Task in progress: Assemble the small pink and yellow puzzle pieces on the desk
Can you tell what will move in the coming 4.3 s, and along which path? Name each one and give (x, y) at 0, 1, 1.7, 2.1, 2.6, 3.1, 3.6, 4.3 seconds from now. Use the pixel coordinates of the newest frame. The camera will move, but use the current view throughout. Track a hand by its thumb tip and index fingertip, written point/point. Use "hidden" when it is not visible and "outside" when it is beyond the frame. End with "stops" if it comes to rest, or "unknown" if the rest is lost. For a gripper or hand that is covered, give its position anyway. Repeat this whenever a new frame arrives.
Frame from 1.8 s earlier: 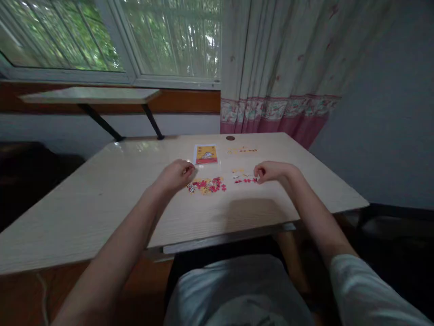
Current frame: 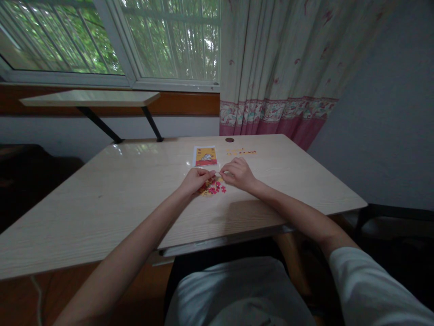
pink and white puzzle piece: (217, 174) (217, 177) (236, 163) (263, 177) (262, 181) stops
left hand: (217, 172)/(214, 180) (214, 175)/(213, 179) (204, 172)/(206, 172) (203, 172)/(205, 172) (201, 172)/(204, 172) (202, 173)/(204, 173) (199, 174)/(201, 176) (206, 179)/(208, 183)
right hand: (220, 173)/(221, 175) (219, 182)/(217, 174) (238, 166)/(238, 161) (264, 180)/(266, 178) (261, 183)/(265, 180) (261, 182)/(264, 179) (249, 169)/(248, 171) (224, 182)/(221, 180)

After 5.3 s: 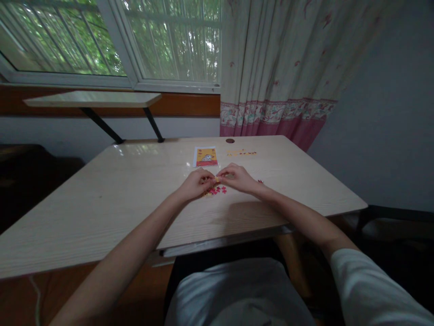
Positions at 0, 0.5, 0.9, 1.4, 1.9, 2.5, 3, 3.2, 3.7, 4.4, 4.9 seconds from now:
yellow puzzle piece: (217, 178) (218, 176) (231, 166) (232, 164) (246, 148) (247, 151) hidden hidden hidden hidden hidden
left hand: (217, 181)/(216, 182) (216, 176)/(215, 180) (205, 175)/(206, 178) (203, 176)/(204, 178) (203, 177)/(203, 180) (203, 177)/(203, 180) (199, 175)/(200, 178) (201, 177)/(201, 180) (205, 179)/(204, 182) (209, 181)/(209, 184) (217, 185)/(215, 189)
right hand: (219, 179)/(216, 177) (219, 181)/(217, 174) (231, 169)/(230, 162) (234, 168)/(233, 162) (248, 149)/(248, 146) (248, 151)/(250, 150) unknown

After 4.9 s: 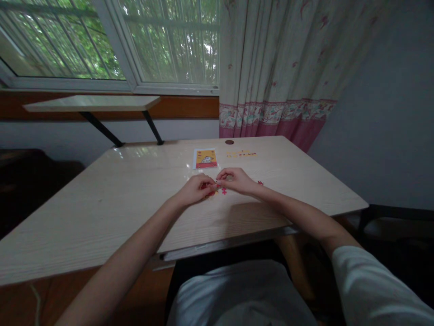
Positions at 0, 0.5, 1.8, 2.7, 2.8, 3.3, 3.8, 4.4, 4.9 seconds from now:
pink puzzle piece: (216, 184) (216, 178) (230, 158) stops
left hand: (217, 187)/(215, 191) (216, 179)/(215, 183) (211, 179)/(212, 183) (209, 178)/(210, 182) (209, 178)/(210, 182) (210, 183)/(211, 185) (209, 195)/(211, 193) (211, 191)/(213, 190) (211, 191)/(213, 189)
right hand: (218, 183)/(217, 181) (218, 182)/(215, 174) (232, 163)/(229, 156) (232, 162)/(232, 161) (232, 162)/(232, 160) (233, 163)/(232, 160) (225, 178)/(223, 178) (220, 189)/(218, 188) (215, 192)/(217, 189)

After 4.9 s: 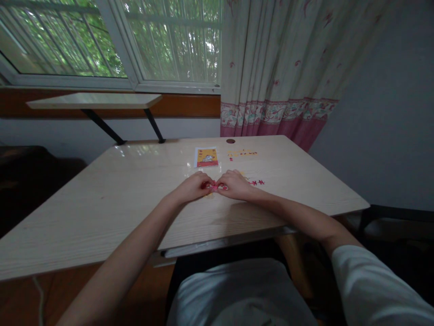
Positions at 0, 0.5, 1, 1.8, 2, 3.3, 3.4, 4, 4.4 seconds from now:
pink puzzle piece: (215, 187) (218, 175) (217, 177) (221, 170) (228, 164) (238, 160) stops
left hand: (212, 189)/(214, 188) (212, 177)/(212, 179) (214, 177)/(212, 180) (208, 173)/(208, 175) (203, 182)/(203, 185) (199, 192)/(201, 189) (199, 192)/(201, 190) (199, 191)/(201, 190) (199, 183)/(200, 187)
right hand: (216, 190)/(218, 187) (221, 179)/(221, 175) (219, 180)/(219, 174) (224, 173)/(224, 169) (231, 166)/(230, 163) (240, 160)/(239, 158) stops

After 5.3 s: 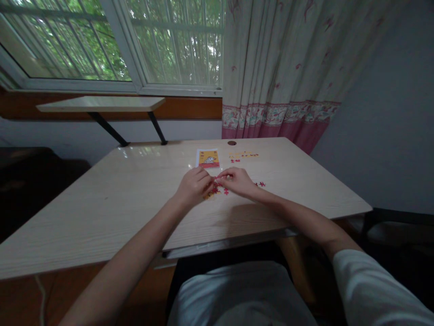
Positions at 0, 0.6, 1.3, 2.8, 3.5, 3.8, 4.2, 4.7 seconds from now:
pink puzzle piece: (215, 180) (235, 162) (255, 172) (271, 184) stops
yellow and white puzzle piece: hidden hidden hidden hidden hidden (209, 189) (213, 183) (218, 181)
left hand: (215, 182)/(211, 185) (202, 172)/(202, 173) (201, 175)/(201, 177) (204, 199)/(206, 196) (206, 194)/(207, 194) (208, 191)/(208, 191) (213, 184)/(209, 185) (215, 182)/(211, 177)
right hand: (218, 180)/(217, 180) (237, 166)/(235, 161) (257, 173)/(256, 172) (263, 179)/(263, 178) (222, 190)/(220, 191) (223, 189)/(220, 190) (221, 187)/(218, 185) (219, 184)/(218, 180)

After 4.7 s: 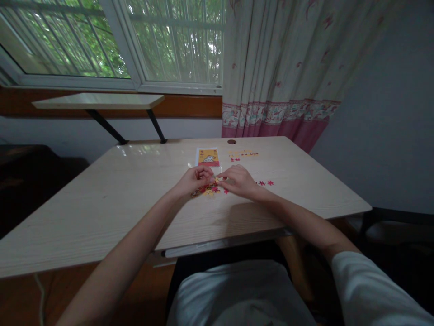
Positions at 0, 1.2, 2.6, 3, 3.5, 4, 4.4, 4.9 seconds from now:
yellow and white puzzle piece: (218, 179) (252, 172) (249, 174) hidden hidden hidden hidden hidden
yellow puzzle piece with dark markings: hidden hidden (208, 187) (213, 183) (221, 180) (221, 180) (231, 166) (231, 168)
left hand: (215, 181)/(211, 175) (204, 184)/(206, 186) (207, 192)/(209, 193) (216, 184)/(211, 183) (222, 180)/(216, 179) (222, 181)/(218, 179) (207, 175)/(207, 175) (202, 175)/(203, 176)
right hand: (219, 183)/(218, 179) (254, 174)/(252, 173) (247, 171)/(246, 173) (228, 182)/(225, 177) (222, 185)/(221, 179) (222, 185)/(222, 178) (232, 171)/(232, 165) (232, 171)/(232, 165)

